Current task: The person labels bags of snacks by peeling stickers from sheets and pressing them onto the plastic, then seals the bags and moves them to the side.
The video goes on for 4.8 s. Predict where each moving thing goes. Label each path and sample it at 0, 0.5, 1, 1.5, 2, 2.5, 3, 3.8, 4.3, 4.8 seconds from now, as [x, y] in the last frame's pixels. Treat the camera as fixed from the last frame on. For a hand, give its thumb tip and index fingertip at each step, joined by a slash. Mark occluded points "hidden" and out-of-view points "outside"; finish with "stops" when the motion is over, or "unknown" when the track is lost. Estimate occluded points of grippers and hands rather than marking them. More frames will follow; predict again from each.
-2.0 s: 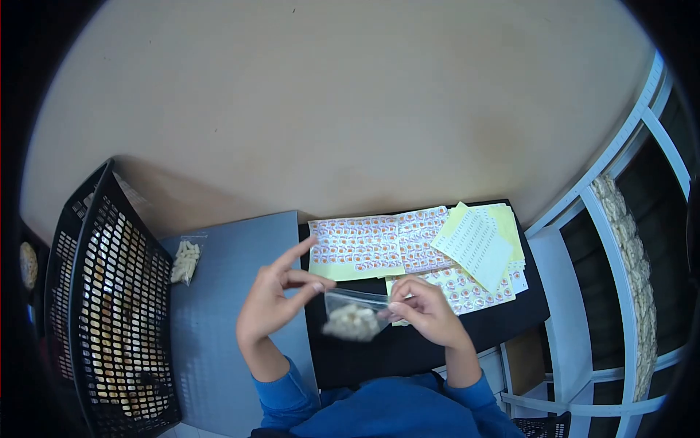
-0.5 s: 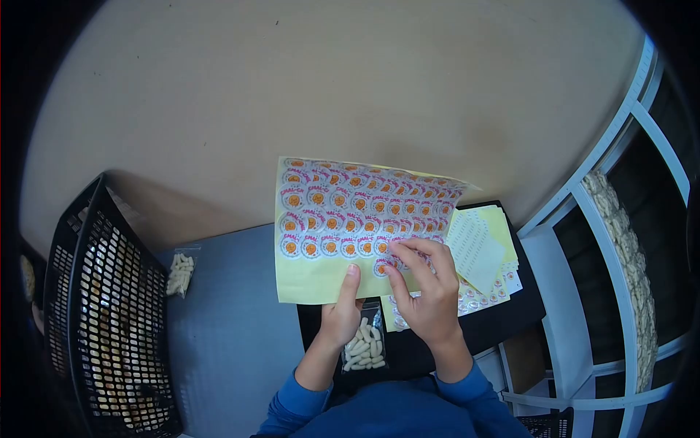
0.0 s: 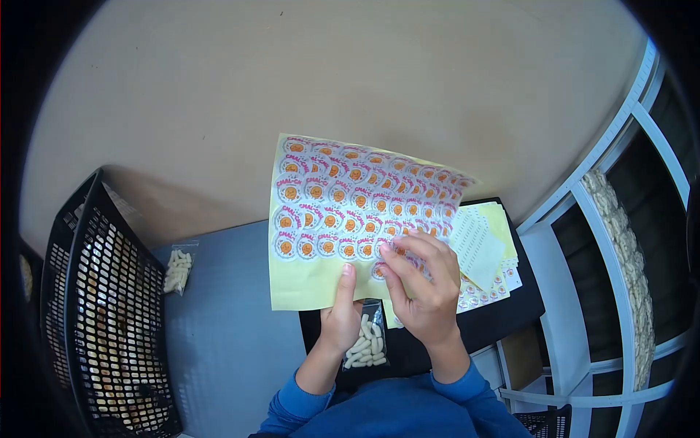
yellow sheet of round orange stickers: [359, 222] [363, 219] [362, 217] [363, 215] [357, 221] [366, 228] [363, 234] [367, 230] [347, 252] [340, 260]
round orange and pink sticker: [380, 270] [382, 271] [383, 270] [383, 267] [381, 270] [382, 276] [383, 288] [422, 291] [400, 298] [375, 332]
round orange and pink sticker: hidden hidden hidden hidden hidden hidden hidden [375, 265] [354, 265] [354, 269]
left hand: [344, 268]/[357, 247] [347, 267]/[360, 248] [357, 268]/[357, 245] [354, 263]/[363, 248] [348, 263]/[362, 248] [349, 263]/[367, 250] [343, 263]/[361, 250] [331, 250]/[339, 231] [332, 251]/[329, 248] [362, 346]/[335, 313]
right hand: [391, 268]/[388, 250] [390, 267]/[391, 257] [387, 267]/[393, 254] [388, 269]/[391, 261] [388, 270]/[391, 262] [392, 283]/[395, 281] [395, 298]/[397, 295] [415, 304]/[422, 293] [393, 319]/[405, 285] [376, 346]/[382, 325]

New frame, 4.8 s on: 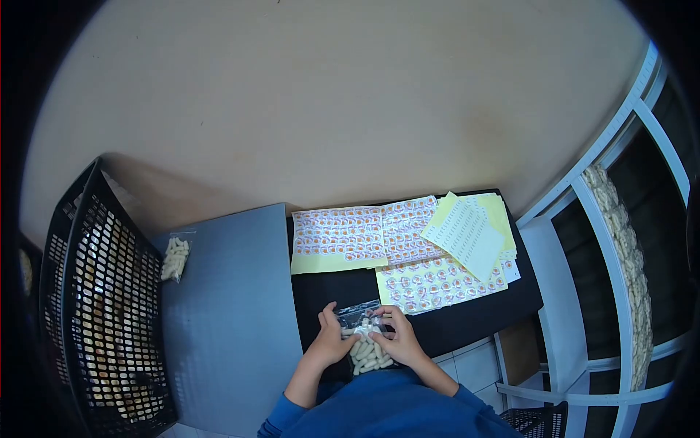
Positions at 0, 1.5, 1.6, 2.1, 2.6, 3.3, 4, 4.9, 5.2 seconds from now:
clear zip bag of white snacks: [365, 337] [399, 257] [400, 256] [392, 260] [391, 246] [401, 248] [385, 279] [387, 318] [387, 318]
yellow sheet of small white labels: [464, 235] [464, 235] [464, 235] [464, 235] [464, 235] [464, 235] [464, 235] [455, 218] [431, 217]
round orange and pink sticker: [371, 321] [402, 257] [402, 258] [399, 261] [390, 256] [392, 262] [373, 295] hidden hidden
left hand: [357, 335]/[330, 301] [399, 281]/[395, 242] [398, 281]/[395, 242] [392, 273]/[389, 236] [384, 257]/[378, 223] [396, 258]/[387, 235] [374, 286]/[371, 272] [420, 258]/[418, 239] [422, 268]/[418, 249]
right hand: [371, 335]/[377, 313] [412, 256]/[419, 249] [413, 256]/[419, 248] [408, 266]/[413, 248] [397, 257]/[445, 195] [405, 255]/[439, 202] [428, 262]/[450, 232] [467, 271]/[469, 270] [435, 268]/[442, 249]

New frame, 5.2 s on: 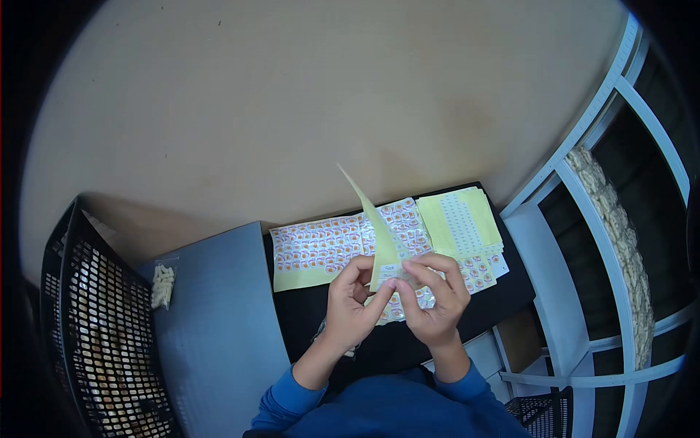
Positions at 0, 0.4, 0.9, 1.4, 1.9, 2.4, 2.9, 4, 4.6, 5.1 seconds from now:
clear zip bag of white snacks: [350, 350] [350, 350] [350, 350] [350, 350] [345, 321] [367, 292] [373, 306] [346, 304] [368, 301] [583, 406]
yellow sheet of small white labels: [387, 239] [321, 238] [368, 247] [384, 230] [441, 230] [443, 237] stops
round orange and pink sticker: hidden hidden hidden [337, 326] [344, 324] [365, 300] [384, 300] [350, 309] [372, 304] hidden
small white label: [388, 276] [383, 270] [431, 241] [418, 248] [406, 254] [394, 259] [366, 254] [339, 266] [343, 257] hidden
left hand: [393, 283]/[387, 264] [383, 280]/[379, 265] [371, 276]/[357, 250] [353, 270]/[342, 239] [347, 323]/[329, 303] [362, 297]/[360, 266] [378, 285]/[374, 255] [338, 267]/[349, 266] [340, 267]/[348, 253] [177, 268]/[169, 260]
right hand: [406, 283]/[410, 264] [388, 271]/[393, 258] [419, 269]/[441, 241] [438, 258]/[471, 240] [473, 253]/[496, 244] [402, 264]/[402, 263] [378, 256]/[379, 254] [355, 282]/[374, 239] [382, 310]/[410, 255] [583, 402]/[575, 407]

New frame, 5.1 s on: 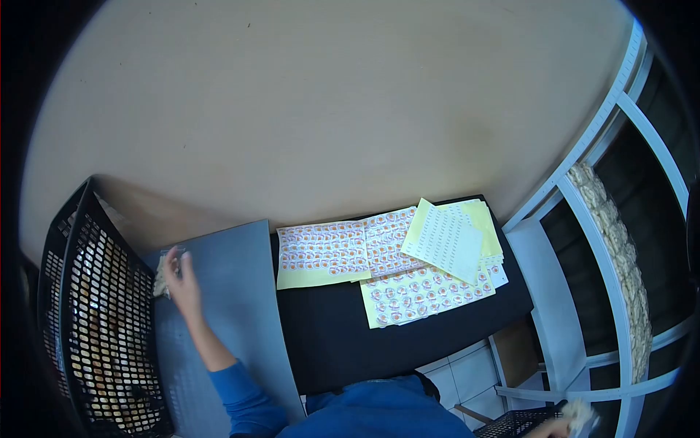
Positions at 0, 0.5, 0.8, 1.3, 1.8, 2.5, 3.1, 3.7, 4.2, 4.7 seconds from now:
clear zip bag of white snacks: [162, 277] [167, 272] [182, 266] [315, 284] [378, 302] [341, 304] [327, 301] [326, 301] [324, 301] [317, 298]
left hand: [184, 256]/[177, 248] [177, 290]/[153, 284] [185, 288]/[175, 278] [311, 318]/[295, 297] [373, 278]/[353, 247] [361, 288]/[313, 242] [356, 282]/[310, 244] [353, 279]/[305, 238] [356, 280]/[307, 233] [345, 275]/[304, 231]
right hand: [578, 414]/[571, 420] [546, 437]/outside [537, 350]/[552, 348] [344, 292]/[348, 273] [403, 274]/[406, 266] [372, 287]/[378, 281] [366, 285]/[387, 265] [379, 280]/[408, 247] [389, 272]/[421, 243] [390, 271]/[399, 254]

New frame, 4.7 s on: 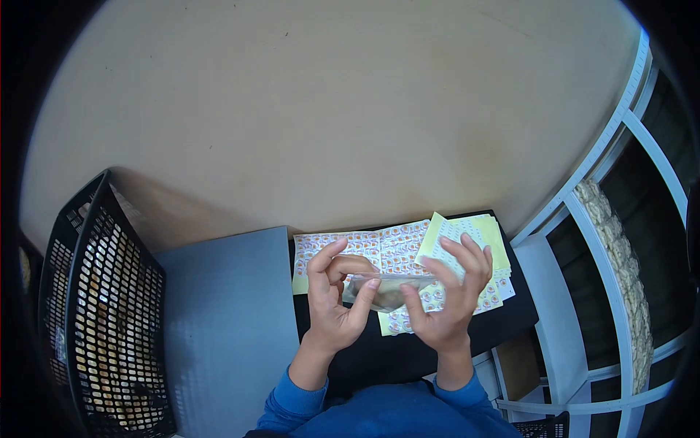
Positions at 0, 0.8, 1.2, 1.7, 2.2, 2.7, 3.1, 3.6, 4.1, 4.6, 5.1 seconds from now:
clear zip bag of white snacks: [386, 292] [384, 299] [385, 296] [360, 338] stops
yellow sheet of round orange stickers: [339, 254] [339, 254] [339, 254] [339, 254] [337, 254] [345, 223] [337, 223] [330, 223] [333, 223] [325, 218] [320, 220]
round orange and pink sticker: [349, 279] [349, 279] [349, 279] [349, 279] [362, 270] [376, 261] [376, 264] [376, 265] [376, 265] [370, 262] [368, 262]
left hand: [375, 281]/[341, 237] [376, 290]/[341, 240] [377, 288]/[344, 224] [278, 236]/[276, 237] [359, 294]/[357, 306] [349, 258]/[372, 251] [343, 266]/[369, 253] [339, 269]/[364, 256] [343, 271]/[365, 258] [335, 263]/[361, 249] [333, 263]/[355, 247]
right hand: [418, 277]/[428, 261] [395, 284]/[395, 288] [394, 281]/[396, 282] [358, 316]/[353, 305] [375, 265]/[373, 263] [393, 288]/[394, 286] [384, 271]/[381, 245] [377, 272]/[379, 254] [374, 270]/[380, 254] [372, 265]/[374, 247] [370, 258]/[371, 248]

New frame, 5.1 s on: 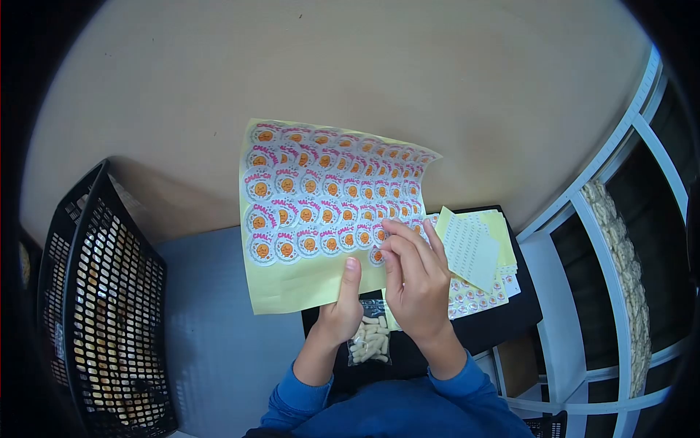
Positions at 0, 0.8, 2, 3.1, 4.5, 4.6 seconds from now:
clear zip bag of white snacks: [370, 334] [370, 334] [370, 334] [397, 255] [400, 261] [401, 262]
yellow sheet of round orange stickers: [336, 214] [337, 211] [342, 237] [335, 260] stops
round orange and pink sticker: [377, 256] [375, 261] [421, 291] [433, 296] [405, 268] [408, 269]
left hand: [347, 259]/[369, 242] [345, 256]/[365, 240] [335, 250]/[343, 247] [413, 294]/[385, 242] [414, 296]/[405, 245] [414, 297]/[406, 247]
right hand: [386, 255]/[388, 244] [386, 270]/[386, 270] [430, 290]/[428, 292] [452, 291]/[447, 294] [421, 269]/[424, 260] [420, 273]/[424, 261]

